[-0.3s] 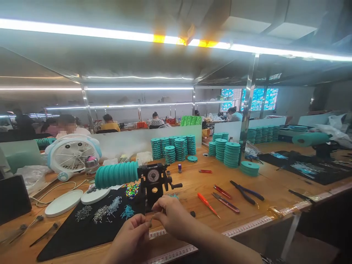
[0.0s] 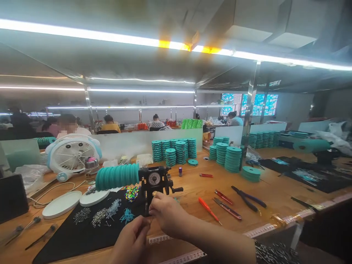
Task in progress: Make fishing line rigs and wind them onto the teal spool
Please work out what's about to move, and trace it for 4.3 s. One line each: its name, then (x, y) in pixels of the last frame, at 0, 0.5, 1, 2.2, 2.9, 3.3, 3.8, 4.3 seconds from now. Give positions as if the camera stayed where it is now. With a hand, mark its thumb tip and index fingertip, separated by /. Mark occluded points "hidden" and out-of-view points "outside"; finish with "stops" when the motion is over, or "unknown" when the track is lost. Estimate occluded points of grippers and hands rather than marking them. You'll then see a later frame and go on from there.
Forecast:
left hand: (152, 224)/(148, 236) (143, 229)/(152, 228) (147, 215)/(145, 222) (147, 224)/(156, 225) (149, 222)/(146, 229) (151, 217)/(153, 228) (146, 215)/(145, 223) (149, 218)/(148, 227)
right hand: (153, 211)/(150, 216) (148, 208)/(144, 216) (153, 220)/(157, 220) (151, 208)/(148, 213) (155, 225)/(151, 235) (154, 207)/(151, 212) (153, 216)/(153, 218) (152, 209)/(147, 217)

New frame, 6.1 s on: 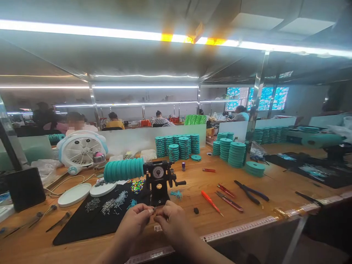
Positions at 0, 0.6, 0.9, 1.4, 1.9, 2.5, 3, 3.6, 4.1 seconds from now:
thin fishing line rig with small fittings: (153, 211) (155, 204) (156, 209) (154, 208) (156, 203) (155, 210) (155, 212) stops
left hand: (152, 209)/(151, 214) (156, 211)/(157, 220) (156, 210)/(156, 218) (154, 209)/(154, 216) (156, 209)/(158, 219) (151, 208)/(149, 214) (158, 213)/(154, 217) (156, 211)/(156, 216) (159, 214)/(159, 222)
right hand: (159, 218)/(159, 224) (159, 202)/(157, 205) (163, 200)/(159, 201) (160, 209)/(155, 213) (158, 201)/(154, 205) (164, 214)/(161, 220) (157, 213)/(159, 216) (156, 211)/(157, 211) (159, 211)/(161, 214)

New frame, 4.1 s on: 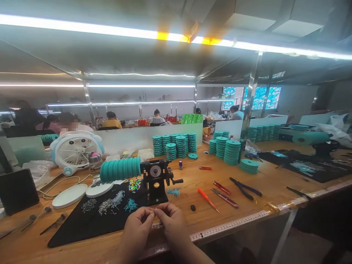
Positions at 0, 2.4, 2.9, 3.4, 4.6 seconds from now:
thin fishing line rig with small fittings: (154, 210) outside outside (137, 240) (159, 210)
right hand: (155, 209)/(157, 212) outside (151, 256)/(156, 259) (171, 202)/(174, 202) (168, 206)/(164, 205)

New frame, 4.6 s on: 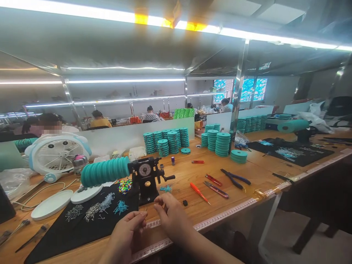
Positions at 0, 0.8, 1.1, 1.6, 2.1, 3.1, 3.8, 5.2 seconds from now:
right hand: (158, 206)/(154, 206) (152, 210)/(148, 213) (151, 208)/(145, 207) (152, 210)/(147, 212) (152, 215)/(147, 220) (156, 195)/(157, 199) (148, 200)/(153, 203) (144, 206)/(146, 202)

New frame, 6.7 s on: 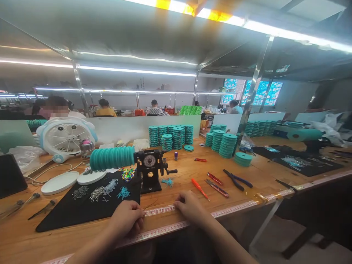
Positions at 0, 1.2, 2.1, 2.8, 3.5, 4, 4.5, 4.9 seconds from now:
thin fishing line rig with small fittings: (157, 210) (147, 208) (146, 212) (153, 212) (157, 211) stops
left hand: (146, 213)/(143, 217) (151, 203)/(146, 208) (150, 205)/(144, 211) (143, 215)/(142, 218) (147, 210)/(143, 218) (142, 215)/(142, 218) stops
right hand: (177, 203)/(178, 208) (151, 214)/(156, 218) (151, 221)/(151, 230) (171, 206)/(170, 211) (179, 204)/(178, 209) stops

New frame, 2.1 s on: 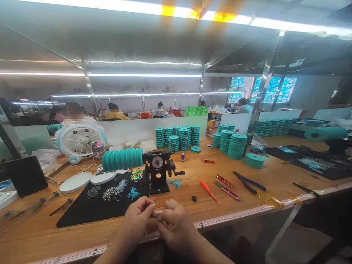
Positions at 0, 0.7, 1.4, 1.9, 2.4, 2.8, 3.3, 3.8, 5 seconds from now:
thin fishing line rig with small fittings: (155, 212) (162, 212) (166, 211) (165, 211) (165, 211) (165, 211) (164, 210) (156, 203) (152, 204)
left hand: (159, 205)/(153, 210) (153, 214)/(152, 218) (156, 210)/(153, 217) (152, 215)/(151, 217) (151, 216)/(150, 217) (153, 215)/(150, 218) (154, 211)/(150, 213) (153, 201)/(148, 205) (152, 206)/(147, 210)
right hand: (160, 221)/(160, 230) (180, 207)/(179, 212) (188, 206)/(186, 210) (186, 206)/(185, 211) (187, 206)/(186, 211) (187, 207)/(186, 211) (186, 205)/(186, 209) (161, 205)/(161, 204) (154, 202)/(154, 208)

